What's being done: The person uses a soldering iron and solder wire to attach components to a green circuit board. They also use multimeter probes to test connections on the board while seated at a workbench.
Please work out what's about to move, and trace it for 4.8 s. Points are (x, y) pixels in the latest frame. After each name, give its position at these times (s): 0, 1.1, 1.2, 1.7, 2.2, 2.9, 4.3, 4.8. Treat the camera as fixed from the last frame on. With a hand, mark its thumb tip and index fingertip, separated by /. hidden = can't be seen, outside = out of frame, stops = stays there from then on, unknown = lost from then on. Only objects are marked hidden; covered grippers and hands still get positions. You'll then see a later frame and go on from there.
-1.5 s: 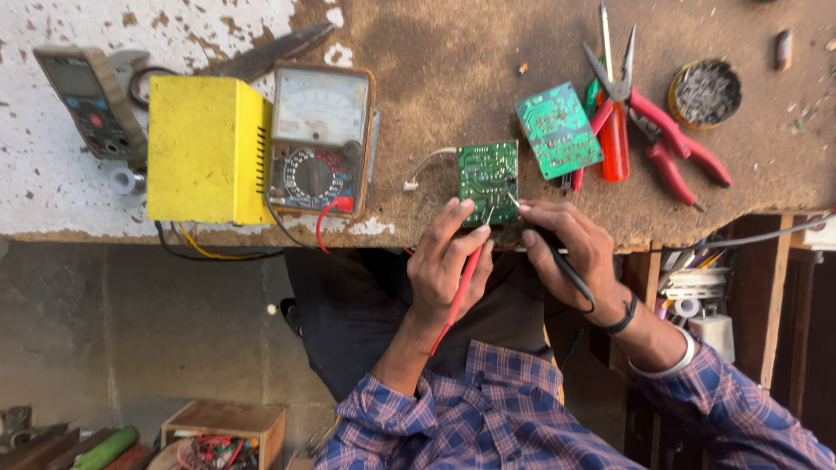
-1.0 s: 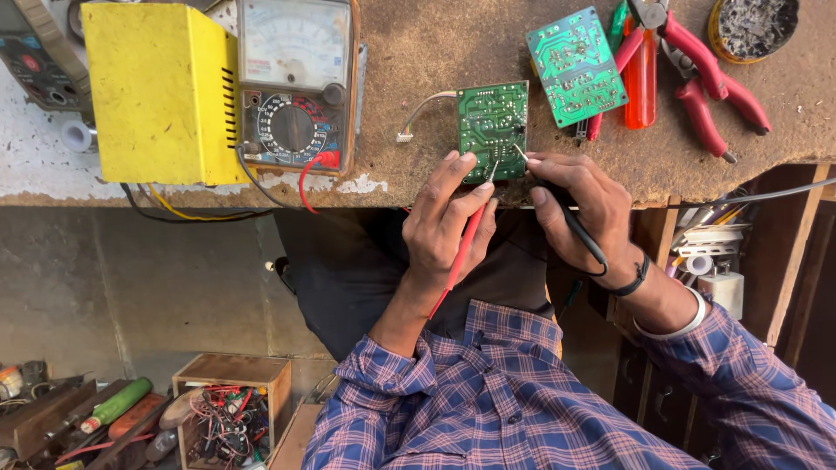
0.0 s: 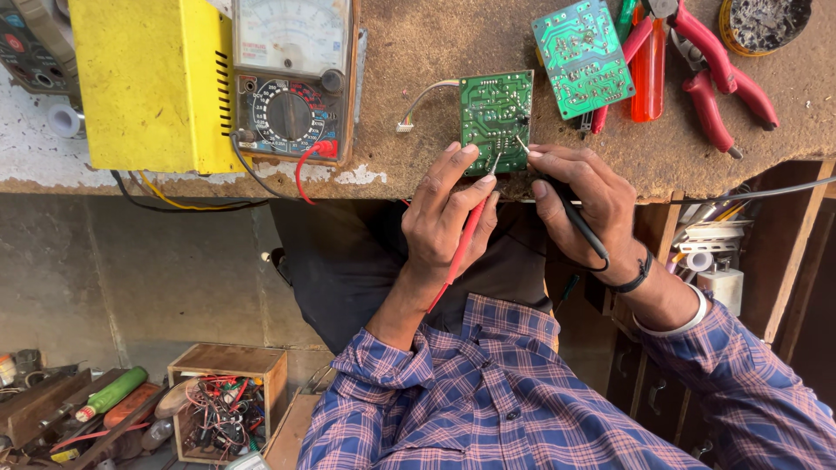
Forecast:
red multimeter probe: (466, 235) (466, 236) (465, 237) (464, 237) (465, 238) (452, 263) (490, 312) (495, 374)
black multimeter probe: (573, 214) (555, 209) (555, 210) (555, 211) (572, 206) (506, 260) (490, 355) (517, 407)
left hand: (497, 192)/(490, 179) (496, 195)/(488, 180) (496, 194)/(486, 182) (495, 194)/(487, 179) (497, 195)/(490, 181) (498, 245)/(512, 268) (467, 273)/(516, 343) (518, 392)/(534, 392)
right hand: (539, 180)/(539, 158) (524, 186)/(534, 172) (522, 192)/(529, 175) (522, 190)/(521, 177) (548, 194)/(572, 178) (585, 216)/(578, 210) outside outside

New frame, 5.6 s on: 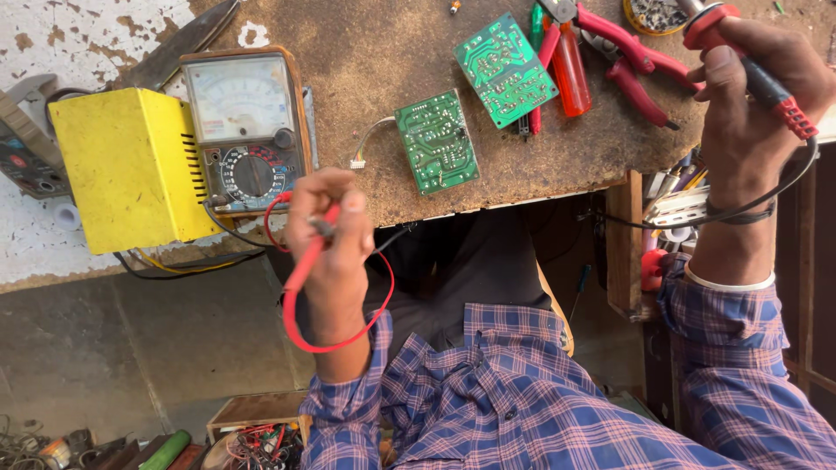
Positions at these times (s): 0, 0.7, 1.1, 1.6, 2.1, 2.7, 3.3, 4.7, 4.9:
red multimeter probe: (310, 255) (377, 209) (382, 215) (381, 222) stops
black multimeter probe: (324, 228) (382, 178) (387, 182) stops
red and black soldering iron: (725, 42) (584, 158) (547, 166) (540, 166) (543, 167) (541, 170) (541, 173) (551, 170) (554, 170)
left hand: (360, 193)/(350, 176) (400, 162)/(385, 161) (398, 171)/(383, 166) (402, 171)/(384, 171) stops
right hand: (718, 51)/(724, 39) (594, 181)/(601, 147) (551, 193)/(558, 163) (546, 192)/(554, 160) (547, 190)/(557, 161) (545, 193)/(554, 167) (549, 195)/(553, 166) (555, 194)/(564, 165) (558, 197)/(568, 166)

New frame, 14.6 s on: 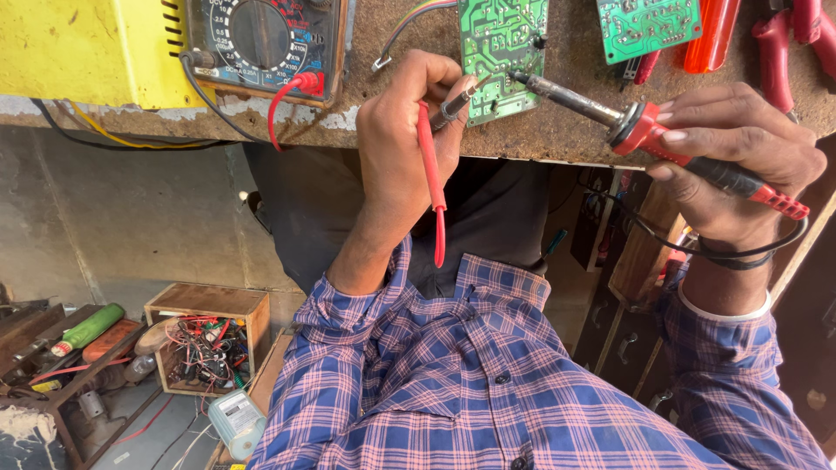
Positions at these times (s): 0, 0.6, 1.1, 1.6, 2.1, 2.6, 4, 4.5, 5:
red and black soldering iron: (650, 134) (654, 140) (650, 143) (650, 145) outside outside (652, 142) (647, 143) (654, 142)
right hand: (645, 169)/(672, 141) (650, 171)/(672, 144) (646, 174)/(670, 148) (649, 175)/(671, 148) outside outside (644, 172)/(670, 141) (645, 173)/(668, 145) (649, 175)/(674, 145)

